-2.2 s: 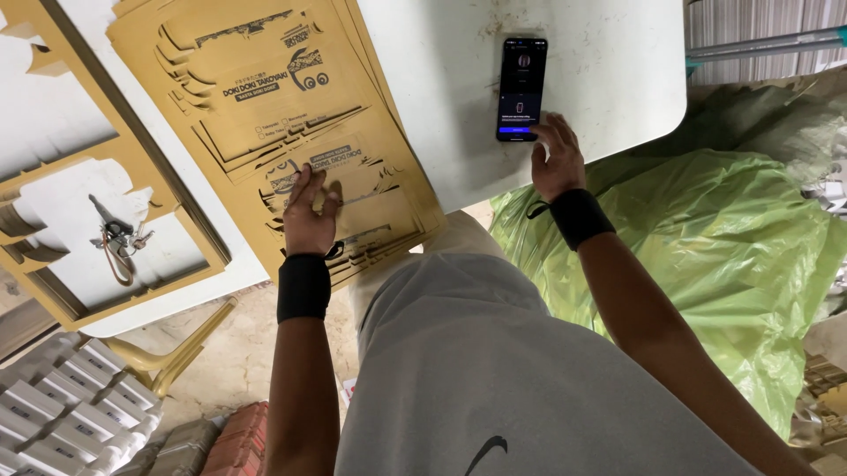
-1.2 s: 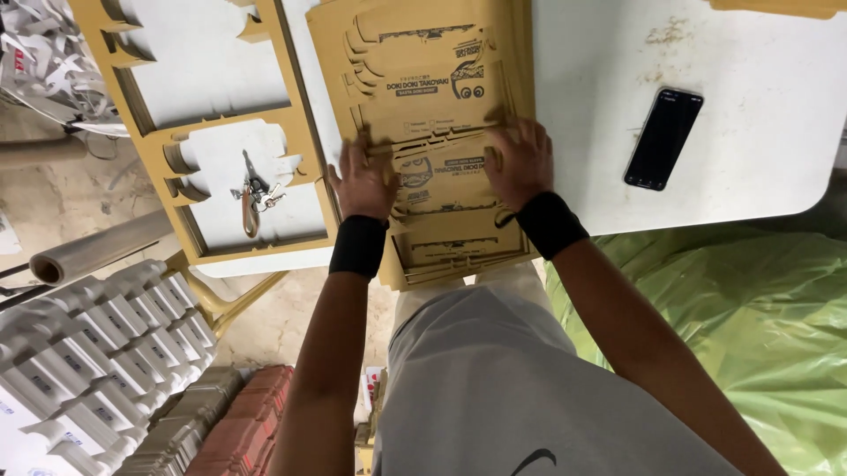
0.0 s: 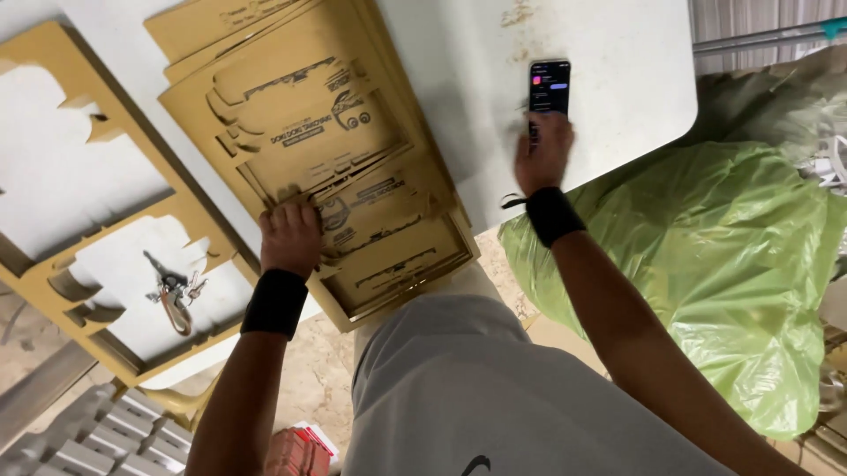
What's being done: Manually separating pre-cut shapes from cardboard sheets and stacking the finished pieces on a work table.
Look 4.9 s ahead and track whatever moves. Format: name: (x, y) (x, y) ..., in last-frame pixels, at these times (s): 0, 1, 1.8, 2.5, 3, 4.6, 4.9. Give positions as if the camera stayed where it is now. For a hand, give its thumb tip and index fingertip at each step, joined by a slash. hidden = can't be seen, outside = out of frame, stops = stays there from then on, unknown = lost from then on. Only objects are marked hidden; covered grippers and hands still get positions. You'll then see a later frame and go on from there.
left hand: (309, 217)/(302, 214) (314, 227)/(305, 217) (309, 223)/(308, 215) (310, 217)/(300, 200) (313, 213)/(290, 189) (306, 225)/(295, 204) (313, 222)/(299, 209)
right hand: (523, 134)/(527, 114) (425, 171)/(419, 143) (391, 183)/(388, 177) (381, 170)/(378, 162) (388, 161)/(384, 137) (420, 123)/(420, 133) (387, 167)/(382, 156)

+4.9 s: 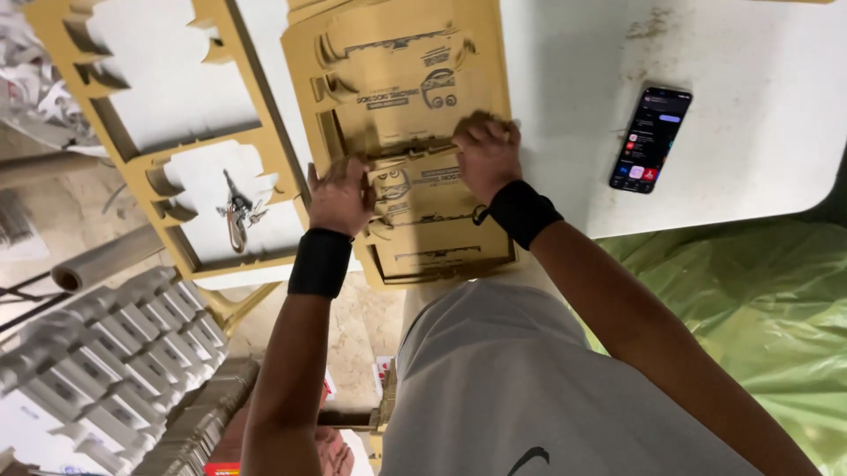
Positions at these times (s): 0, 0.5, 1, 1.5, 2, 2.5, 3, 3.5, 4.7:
brown cardboard cutout frame: (413, 149) (410, 154) (413, 154) (422, 150) (418, 159) (417, 169) (426, 207) (432, 213) (440, 274)
left hand: (374, 189)/(365, 174) (371, 187)/(369, 176) (369, 171)/(372, 159) (380, 178)/(378, 161) (369, 185)/(360, 170) (371, 201)/(356, 183) (376, 239)/(360, 224) (380, 251)/(365, 234) (338, 336)/(301, 317)
right hand: (460, 156)/(459, 144) (461, 154)/(459, 143) (466, 157)/(462, 143) (478, 164)/(466, 143) (481, 163)/(471, 150) (488, 165)/(479, 154) (490, 191)/(490, 170) (505, 202)/(508, 177) (592, 222)/(602, 185)

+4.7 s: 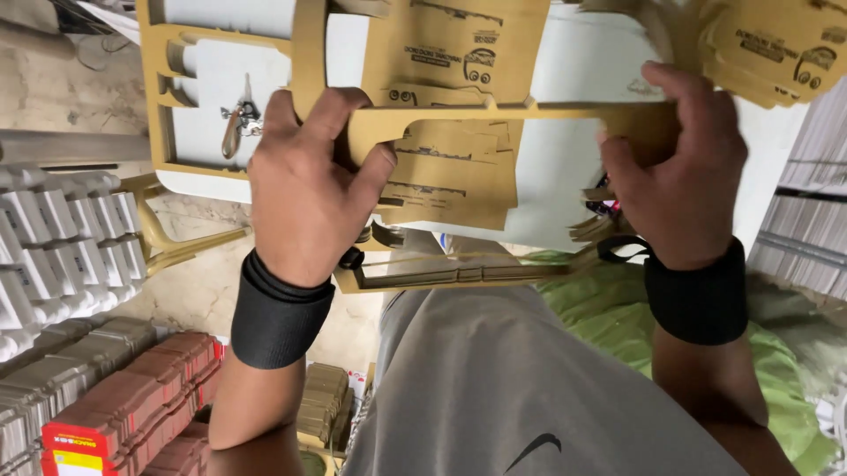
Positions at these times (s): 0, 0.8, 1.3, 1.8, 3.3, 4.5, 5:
brown cardboard cutout frame: (496, 112) (185, 46) outside (234, 24) (228, 34) stops
bunch of printed cardboard box blanks: (443, 161) (443, 161) (443, 161) (443, 161) (443, 161) (444, 153) (460, 170)
left hand: (381, 152)/(362, 111) (79, 76)/(45, 31) outside (175, 48)/(160, 18) (342, 182)/(340, 163) (420, 209)/(387, 199) (419, 201)/(382, 202)
right hand: (611, 133)/(632, 93) (299, 68)/(315, 35) outside (285, 52)/(295, 28) (514, 234)/(521, 226) (501, 182)/(517, 159) (510, 195)/(529, 183)

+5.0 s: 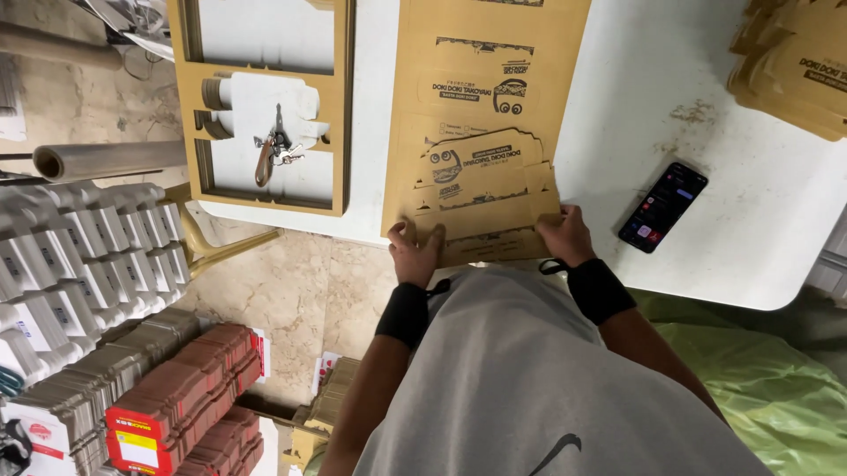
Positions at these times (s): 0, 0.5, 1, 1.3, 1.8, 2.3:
bunch of printed cardboard box blanks: (486, 196) (537, 167) (572, 228) (722, 127) outside outside
left hand: (444, 229)/(407, 228) (484, 211)/(480, 200) (566, 184)/(618, 174) (600, 73)/(597, 25) (405, 219)/(399, 198) (414, 233)/(377, 213)
right hand: (536, 224)/(556, 210) (606, 213)/(628, 195) (605, 255)/(599, 234) (746, 190)/(763, 169) outside (633, 217)/(681, 225)

